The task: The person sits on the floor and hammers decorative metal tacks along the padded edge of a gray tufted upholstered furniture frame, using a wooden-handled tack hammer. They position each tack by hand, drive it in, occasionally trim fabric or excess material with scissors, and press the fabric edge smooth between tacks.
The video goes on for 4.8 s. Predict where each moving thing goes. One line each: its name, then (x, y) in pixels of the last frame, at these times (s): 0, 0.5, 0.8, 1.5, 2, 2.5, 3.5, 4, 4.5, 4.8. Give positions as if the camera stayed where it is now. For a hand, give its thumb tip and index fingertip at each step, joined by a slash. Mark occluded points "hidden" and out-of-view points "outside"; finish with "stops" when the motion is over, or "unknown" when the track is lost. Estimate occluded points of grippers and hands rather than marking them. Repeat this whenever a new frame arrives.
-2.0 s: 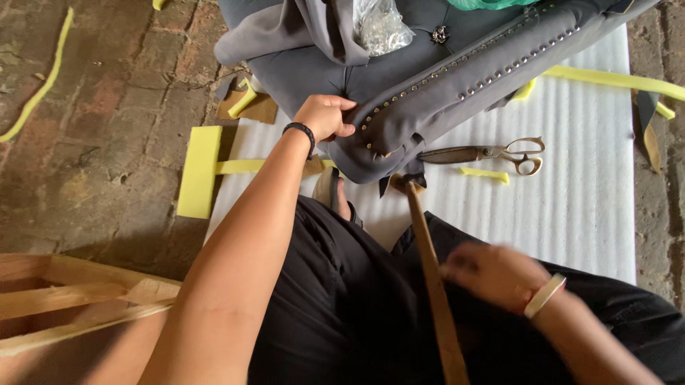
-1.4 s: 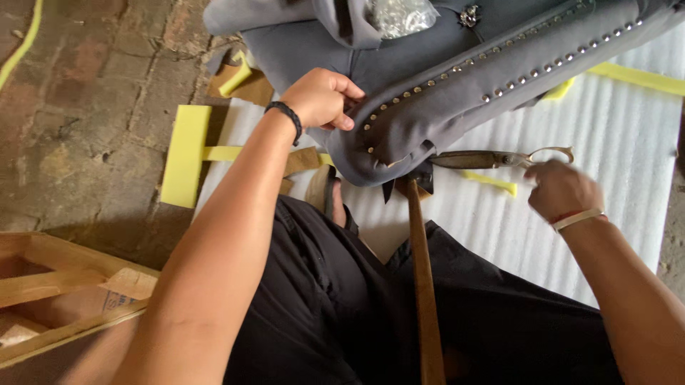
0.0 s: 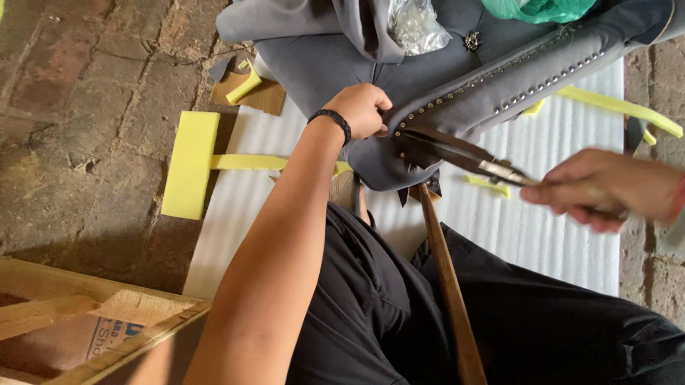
large metal scissors: (503, 172) (503, 114) (501, 138) (485, 159) (502, 139) (494, 155) (491, 155) (481, 150) (480, 178) (485, 197)
left hand: (381, 131)/(380, 125) (379, 129)/(362, 126) (374, 131)/(358, 126) (364, 133)/(369, 128) (365, 136)/(365, 129) (363, 133)/(366, 126) (364, 133)/(364, 129) (357, 132)/(364, 118) (372, 128)/(380, 105) (382, 139)/(389, 123)
right hand: (522, 194)/(559, 213) (544, 128)/(612, 123) (537, 158)/(581, 158) (510, 194)/(531, 196) (541, 175)/(577, 162) (530, 190)/(550, 183) (526, 193)/(555, 187) (510, 183)/(535, 178) (479, 215)/(493, 212) (482, 230)/(508, 225)

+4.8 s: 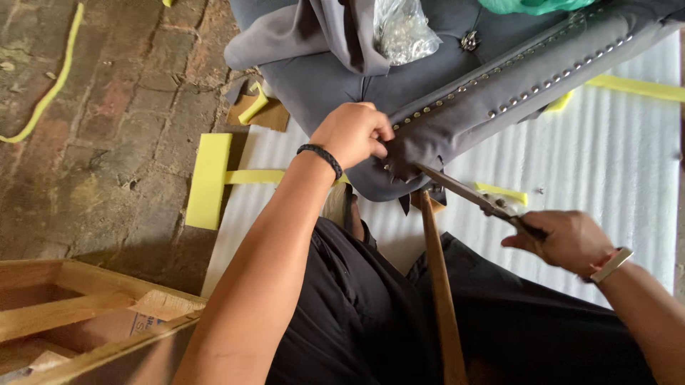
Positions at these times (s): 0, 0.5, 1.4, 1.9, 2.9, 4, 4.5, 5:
large metal scissors: (497, 210) (540, 179) (550, 186) stops
left hand: (381, 153)/(387, 136) (308, 93)/(306, 84) (374, 140)/(375, 148) (379, 134)/(372, 144) (320, 137)/(310, 137) (381, 140)/(384, 148) (373, 136)/(361, 134) (376, 142)/(371, 140)
right hand: (501, 245)/(533, 239) (553, 219)/(581, 220) (390, 135)/(378, 123) (386, 123)/(376, 116) (386, 129)/(376, 121) (397, 134)/(396, 126) (389, 130)/(382, 116) (392, 137)/(385, 129)

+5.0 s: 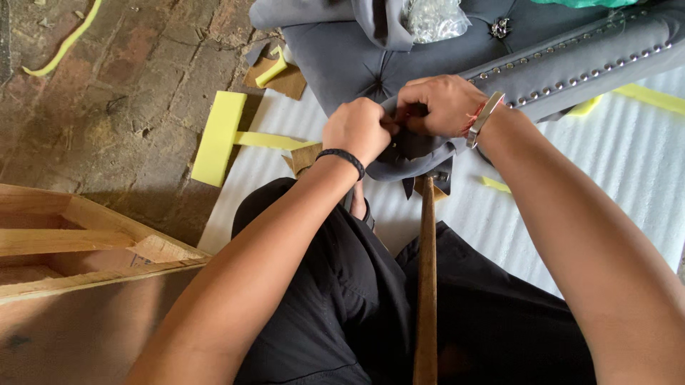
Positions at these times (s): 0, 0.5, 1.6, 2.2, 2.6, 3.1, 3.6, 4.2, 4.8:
left hand: (392, 128)/(388, 125) (386, 117)/(383, 128) (395, 119)/(390, 131) (390, 116)/(377, 127) (388, 116)/(377, 127) (377, 130)/(371, 126) (398, 119)/(396, 133) (398, 129)/(388, 134) (397, 113)/(388, 125)
right hand: (410, 124)/(404, 115) (416, 114)/(411, 106) (414, 114)/(406, 104) (408, 99)/(401, 96) (409, 96)/(402, 92) (398, 116)/(386, 111) (405, 112)/(398, 103) (405, 117)/(393, 114) (400, 109)/(392, 107)

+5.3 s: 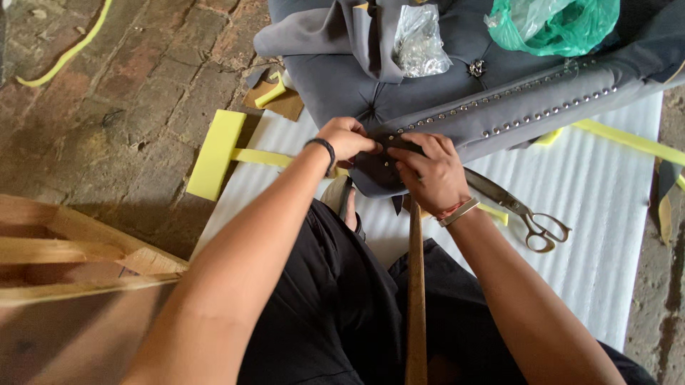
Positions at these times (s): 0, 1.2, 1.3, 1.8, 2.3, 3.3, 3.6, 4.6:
silver decorative tack: hidden hidden hidden hidden hidden (492, 77) (490, 81) (405, 160)
left hand: (380, 148)/(367, 140) (392, 157)/(377, 149) (392, 149)/(384, 144) (400, 156)/(388, 139) (392, 161)/(383, 142) (390, 165)/(391, 147) (391, 163)/(393, 149) (389, 156)/(402, 148)
right hand: (401, 166)/(393, 151) (401, 161)/(409, 159) (399, 163)/(410, 160) (397, 170)/(408, 153) (483, 83)/(487, 74) (496, 73)/(499, 71) (495, 75)/(496, 76) (411, 159)/(410, 155)

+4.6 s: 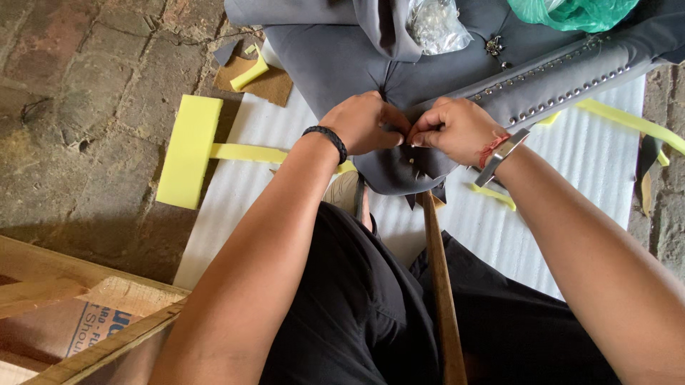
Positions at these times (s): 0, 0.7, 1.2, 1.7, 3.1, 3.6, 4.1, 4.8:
wooden-handled tack hammer: (443, 293) (443, 293) (443, 293) (435, 297) (470, 257) (469, 259) (468, 260) (468, 268)
left hand: (396, 141)/(409, 131) (392, 148)/(394, 135) (396, 151)/(393, 136) (393, 149)/(390, 140) (398, 147)/(397, 133) stops
right hand: (417, 143)/(414, 138) (411, 144)/(411, 140) (402, 137)/(406, 128) (414, 286)/(432, 282) (449, 280)/(461, 265) (451, 278)/(464, 269) (445, 291)/(454, 281) (459, 274)/(439, 277)

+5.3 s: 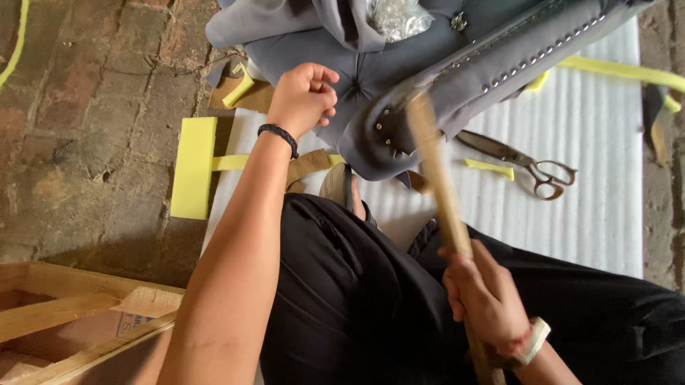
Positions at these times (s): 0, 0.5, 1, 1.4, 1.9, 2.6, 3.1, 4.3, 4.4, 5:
wooden-handled tack hammer: (454, 227) (439, 235) (437, 231) (501, 148) (493, 163) (482, 125) (425, 79) (398, 88) (399, 88) (456, 205)
silver decorative tack: hidden hidden hidden hidden hidden (400, 130) (393, 107) (385, 119) stops
left hand: (328, 93)/(333, 80) (331, 92)/(334, 82) (333, 95)/(336, 85) (347, 83)/(347, 80) (452, 9)/(455, 6) (390, 125)/(392, 124) (387, 102)/(390, 106) (375, 127)/(374, 114) (382, 127)/(377, 113) (385, 123)/(382, 115)
right hand: (453, 249)/(436, 255) (442, 254)/(432, 266) (443, 250)/(433, 261) (468, 192)/(468, 178) (462, 201)/(457, 189) (446, 174)/(438, 174) (401, 110)/(401, 113) (389, 112)/(394, 120) (392, 113)/(393, 122) (463, 220)/(447, 229)

